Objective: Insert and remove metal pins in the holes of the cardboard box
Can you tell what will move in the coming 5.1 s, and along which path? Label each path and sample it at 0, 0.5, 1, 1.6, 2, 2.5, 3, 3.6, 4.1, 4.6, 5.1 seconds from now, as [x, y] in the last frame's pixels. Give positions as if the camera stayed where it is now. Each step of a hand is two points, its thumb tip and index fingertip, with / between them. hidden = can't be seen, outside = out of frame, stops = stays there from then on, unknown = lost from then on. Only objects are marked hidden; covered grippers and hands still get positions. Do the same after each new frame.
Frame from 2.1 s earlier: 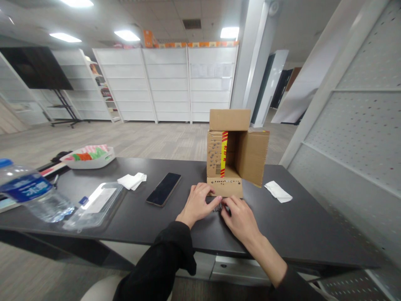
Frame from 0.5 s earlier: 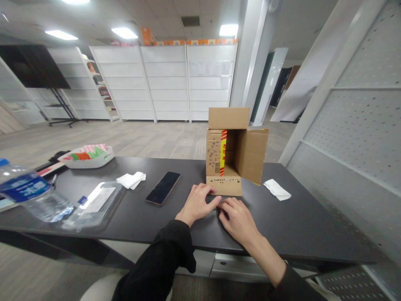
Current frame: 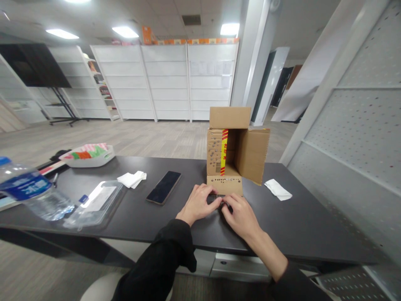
right hand: [225, 204]/[222, 205] [229, 184]/[224, 180] [225, 184]/[221, 175] [224, 185]/[220, 178] [223, 185]/[219, 180] [223, 186]/[219, 184] [226, 186]/[223, 177] [227, 186]/[223, 182] [230, 185]/[227, 180] stops

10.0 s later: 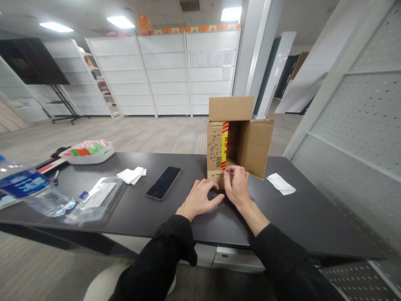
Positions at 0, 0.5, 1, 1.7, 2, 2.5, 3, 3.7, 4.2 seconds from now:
thin metal pin: [224, 173] [226, 175] [228, 180] [227, 196] [226, 198] [224, 199] hidden hidden hidden
left hand: [223, 196]/[219, 191] [222, 197]/[219, 191] [223, 197]/[219, 192] [227, 205]/[219, 193] [228, 211]/[220, 194] [225, 211]/[220, 194] [223, 207]/[220, 193] stops
right hand: [227, 173]/[227, 172] [229, 174]/[230, 174] [230, 182]/[228, 181] [231, 195]/[227, 194] [230, 196]/[227, 197] [228, 201]/[226, 204] [228, 202]/[226, 205] [226, 203]/[223, 205] [228, 202]/[223, 204]

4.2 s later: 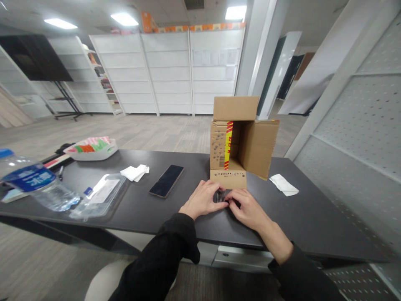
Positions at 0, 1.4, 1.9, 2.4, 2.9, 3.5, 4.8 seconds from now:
thin metal pin: [224, 196] [226, 177] [227, 178] [229, 176] [228, 173] [229, 167] [224, 163]
right hand: [231, 202]/[226, 203] [230, 179]/[224, 174] [231, 179]/[226, 177] [233, 176]/[229, 175] [233, 174]/[229, 173] [233, 173]/[230, 169] [230, 171]/[228, 169]

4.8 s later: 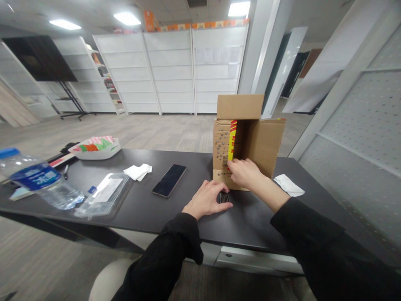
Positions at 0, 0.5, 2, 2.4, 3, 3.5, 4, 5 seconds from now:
right hand: [233, 171]/[231, 169] [236, 172]/[233, 170] [233, 183]/[231, 181] [236, 194]/[231, 192] [235, 199]/[233, 201] [232, 199]/[228, 203] [232, 199]/[228, 203] [276, 186]/[275, 181]

